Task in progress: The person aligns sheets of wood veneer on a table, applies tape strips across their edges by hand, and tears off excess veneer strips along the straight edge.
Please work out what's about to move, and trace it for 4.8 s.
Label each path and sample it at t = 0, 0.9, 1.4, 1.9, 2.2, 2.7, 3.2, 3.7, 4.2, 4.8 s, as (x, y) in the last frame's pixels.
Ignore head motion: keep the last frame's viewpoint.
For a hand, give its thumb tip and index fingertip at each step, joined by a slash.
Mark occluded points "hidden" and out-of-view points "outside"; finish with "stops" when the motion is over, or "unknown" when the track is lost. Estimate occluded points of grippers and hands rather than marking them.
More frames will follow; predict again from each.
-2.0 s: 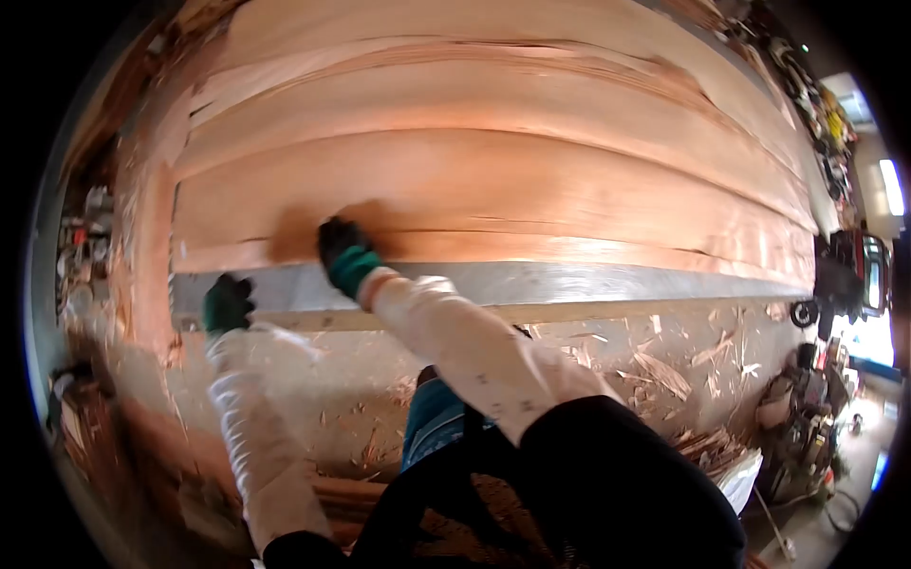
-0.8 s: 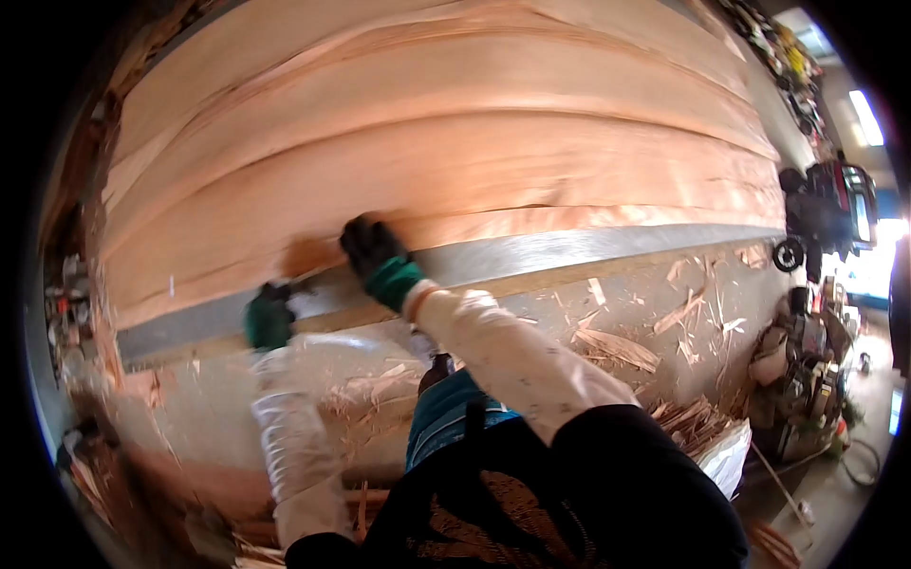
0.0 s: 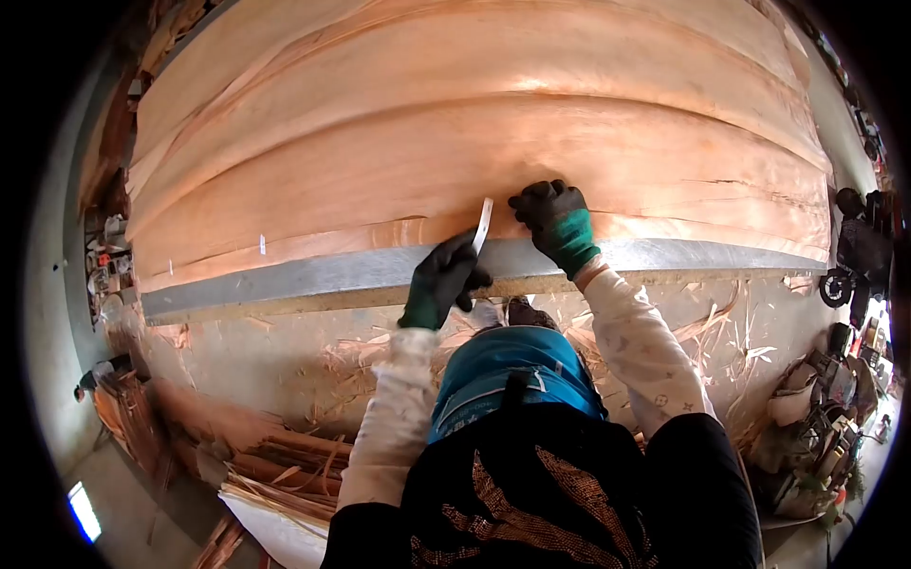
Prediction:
white tape strip: hidden (422, 293) (713, 229) stops
white tape strip: hidden hidden hidden hidden (565, 228) (738, 283) (790, 264) (804, 245) (772, 232) (682, 220)
left hand: (468, 258)/(471, 236) (435, 316)/(432, 310) (705, 247)/(696, 230) (688, 245)/(688, 247) (644, 259)/(632, 267) (780, 302)/(777, 298) (820, 283)/(818, 279) (820, 257)/(814, 243) (804, 257)/(800, 253) (779, 260)/(774, 249)
right hand: (526, 215)/(515, 205) (666, 240)/(662, 221) (727, 230)/(727, 219) (701, 249)/(703, 225) (733, 256)/(730, 237) (830, 264)/(830, 252) (828, 255)/(826, 253) (835, 257)/(834, 252) (823, 265)/(824, 249) (783, 252)/(782, 237)

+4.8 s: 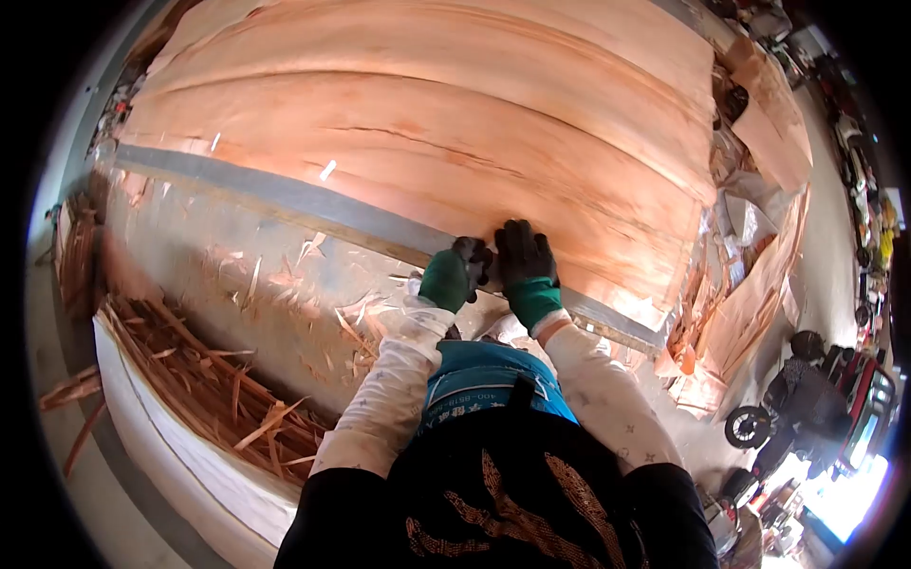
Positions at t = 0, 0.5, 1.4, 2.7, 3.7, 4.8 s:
white tape strip: (328, 171) (216, 146) stops
long wrinkled veneer sheet: (406, 47) (406, 47) (406, 47) (406, 47) (336, 67) (247, 44)
left hand: (479, 259)/(481, 245) (228, 254)/(236, 256) (214, 194)/(220, 216) (173, 133)/(168, 133) (333, 41)/(333, 36) (254, 160)/(254, 160)
right hand: (504, 256)/(502, 231) (510, 263)/(503, 235) (410, 68)/(406, 65) (349, 43)/(364, 24) (361, 31)/(373, 7) (310, 166)/(310, 142)

